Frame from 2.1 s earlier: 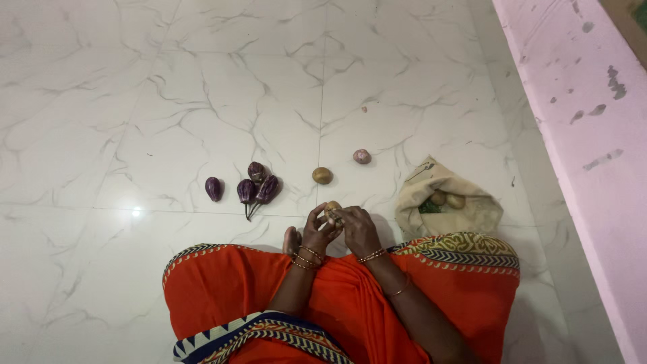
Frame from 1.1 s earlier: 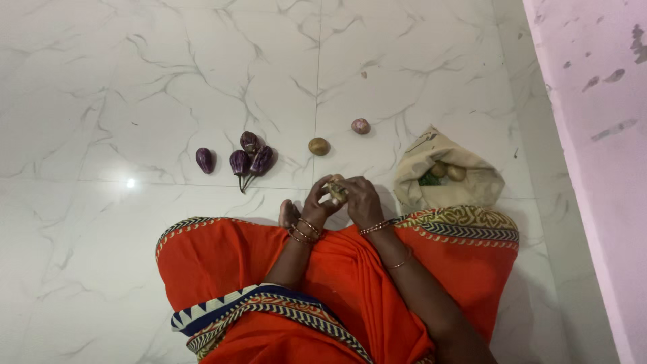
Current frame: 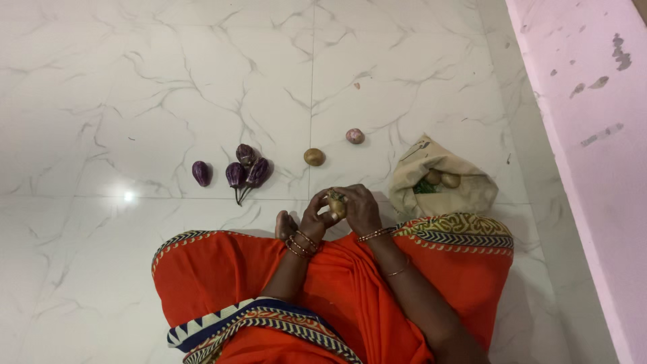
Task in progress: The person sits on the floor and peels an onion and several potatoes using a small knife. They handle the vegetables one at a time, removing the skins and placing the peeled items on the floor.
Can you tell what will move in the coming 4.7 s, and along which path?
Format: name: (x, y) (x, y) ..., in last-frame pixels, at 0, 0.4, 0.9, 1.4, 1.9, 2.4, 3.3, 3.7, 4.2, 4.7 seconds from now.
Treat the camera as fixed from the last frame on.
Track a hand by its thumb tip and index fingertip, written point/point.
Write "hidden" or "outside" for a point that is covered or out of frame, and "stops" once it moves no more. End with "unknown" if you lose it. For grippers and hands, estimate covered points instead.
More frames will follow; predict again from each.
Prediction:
oval brown potato: (338, 206) (329, 195) (337, 204) (336, 201) (329, 195) (343, 206) (328, 197) (339, 206) (330, 199) (343, 208)
small grey-green scraper: (339, 197) (331, 203) (340, 195) (335, 199) (332, 203) (346, 195) (328, 208) (339, 205) (333, 208) (345, 200)
right hand: (351, 198)/(339, 190) (345, 204)/(332, 196) (351, 199)/(341, 189) (350, 201)/(337, 192) (344, 204)/(333, 198) (353, 199)/(344, 190) (342, 210)/(330, 203) (351, 203)/(339, 198) (345, 209)/(334, 203) (354, 203)/(344, 195)

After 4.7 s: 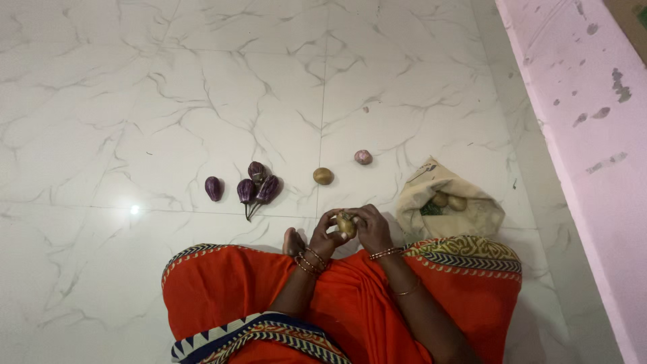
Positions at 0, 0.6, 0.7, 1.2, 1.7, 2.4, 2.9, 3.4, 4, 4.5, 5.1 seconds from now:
oval brown potato: (347, 224) (345, 224) (348, 224) (332, 214) (344, 219) (346, 222) (334, 214) (344, 223) (343, 218) (333, 210) (348, 224)
left hand: (346, 234)/(340, 210) (345, 234)/(339, 210) (347, 235)/(341, 211) (336, 227)/(324, 206) (345, 231)/(336, 208) (346, 235)/(339, 211) (338, 228)/(326, 207) (345, 233)/(337, 209) (344, 229)/(335, 205) (335, 225)/(323, 202) (348, 234)/(341, 209)

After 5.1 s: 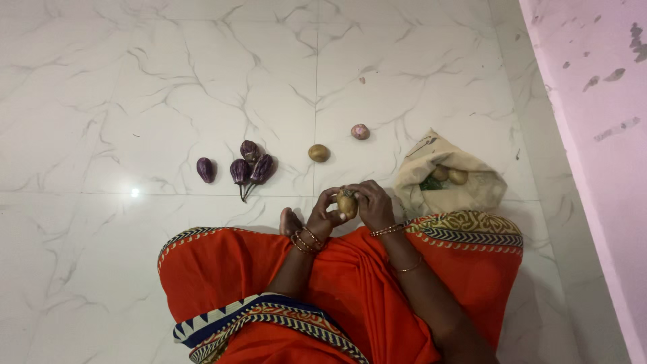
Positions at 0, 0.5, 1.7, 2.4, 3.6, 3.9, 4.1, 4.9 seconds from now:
oval brown potato: (347, 204) (331, 191) (337, 197) (325, 191) (329, 196) (330, 194) (329, 195) (324, 192)
small grey-green scraper: (350, 193) (337, 202) (352, 195) (334, 202) (344, 196) stops
left hand: (347, 215)/(340, 190) (334, 209)/(322, 185) (335, 209)/(326, 186) (327, 201)/(317, 185) (326, 198)/(326, 186) (326, 196)/(325, 184) (329, 197)/(322, 184) (332, 200)/(316, 182)
right hand: (359, 192)/(349, 186) (348, 200)/(339, 197) (356, 196)/(348, 188) (346, 205)/(336, 198) (350, 201)/(343, 193) (353, 201)/(344, 188) (349, 199)/(345, 189) (346, 202)/(347, 190)

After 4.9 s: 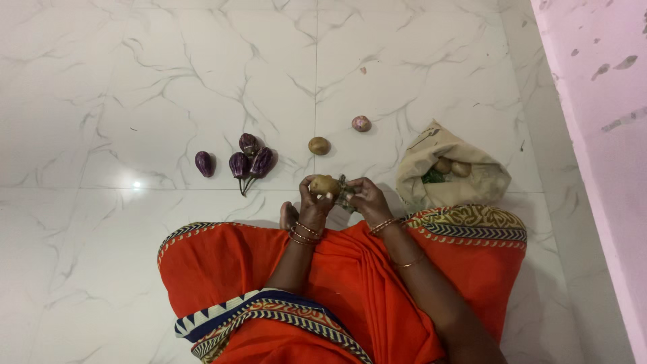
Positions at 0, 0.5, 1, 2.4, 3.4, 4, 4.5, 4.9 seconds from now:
oval brown potato: (325, 186) (340, 193) (337, 193) (343, 201) (346, 203) (341, 199) (335, 194) (333, 188)
left hand: (333, 194)/(316, 176) (341, 202)/(336, 177) (332, 189)/(339, 181) (335, 197)/(344, 193) (343, 204)/(343, 190) (339, 201)/(338, 188) (337, 198)/(332, 183) (332, 194)/(326, 180)
right hand: (347, 196)/(347, 184) (359, 190)/(352, 182) (353, 192)/(345, 187) (358, 189)/(353, 182) (361, 189)/(351, 181) (358, 190)/(347, 186) (351, 194)/(341, 187) (351, 194)/(340, 188)

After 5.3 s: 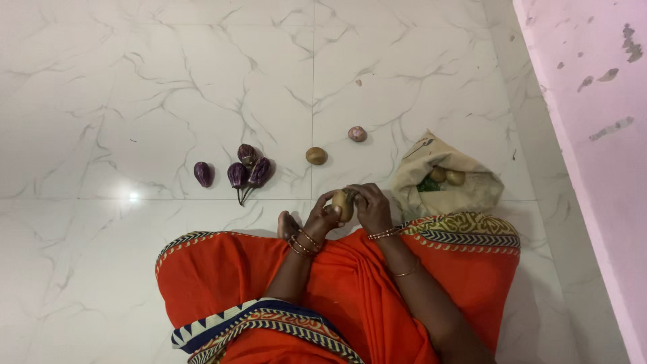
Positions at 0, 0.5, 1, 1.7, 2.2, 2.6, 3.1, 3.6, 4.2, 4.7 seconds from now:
oval brown potato: (343, 205) (328, 194) (346, 207) (331, 199) (330, 199) (338, 204) (327, 197) (337, 204) (326, 205) (329, 207)
small grey-green scraper: (350, 193) (333, 205) (352, 191) (342, 199) (337, 198) (345, 196) (332, 203) (345, 195) (328, 209) (334, 198)
left hand: (340, 208)/(337, 193) (324, 197)/(317, 186) (341, 207)/(341, 191) (331, 200)/(326, 189) (323, 196)/(325, 192) (329, 198)/(335, 196) (318, 195)/(328, 193) (326, 197)/(339, 197) (316, 194)/(332, 204) (316, 196)/(336, 206)
right hand: (359, 195)/(350, 186) (345, 205)/(333, 198) (360, 190)/(350, 185) (353, 200)/(343, 192) (349, 199)/(340, 192) (358, 195)/(347, 189) (345, 202)/(334, 196) (354, 195)/(346, 187) (343, 212)/(329, 204) (347, 203)/(337, 192)

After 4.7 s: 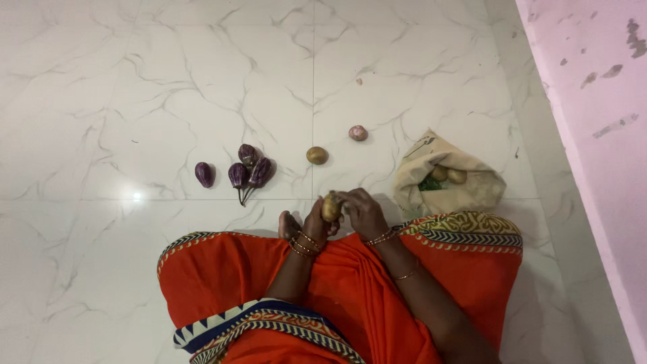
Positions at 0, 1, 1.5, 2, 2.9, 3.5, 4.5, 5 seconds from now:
small grey-green scraper: (336, 198) (328, 208) (337, 200) (329, 209) (331, 207) (341, 195) (340, 191) (334, 204)
left hand: (317, 197)/(338, 206) (307, 193)/(330, 206) (315, 192)/(337, 204) (304, 192)/(329, 205) (306, 191)/(330, 202) (324, 190)/(339, 196) stops
right hand: (349, 203)/(338, 193) (341, 208)/(325, 202) (349, 200)/(338, 195) (341, 211)/(327, 200) (341, 208)/(330, 200) (353, 195)/(342, 189) (349, 193)/(342, 186) (350, 200)/(335, 197)

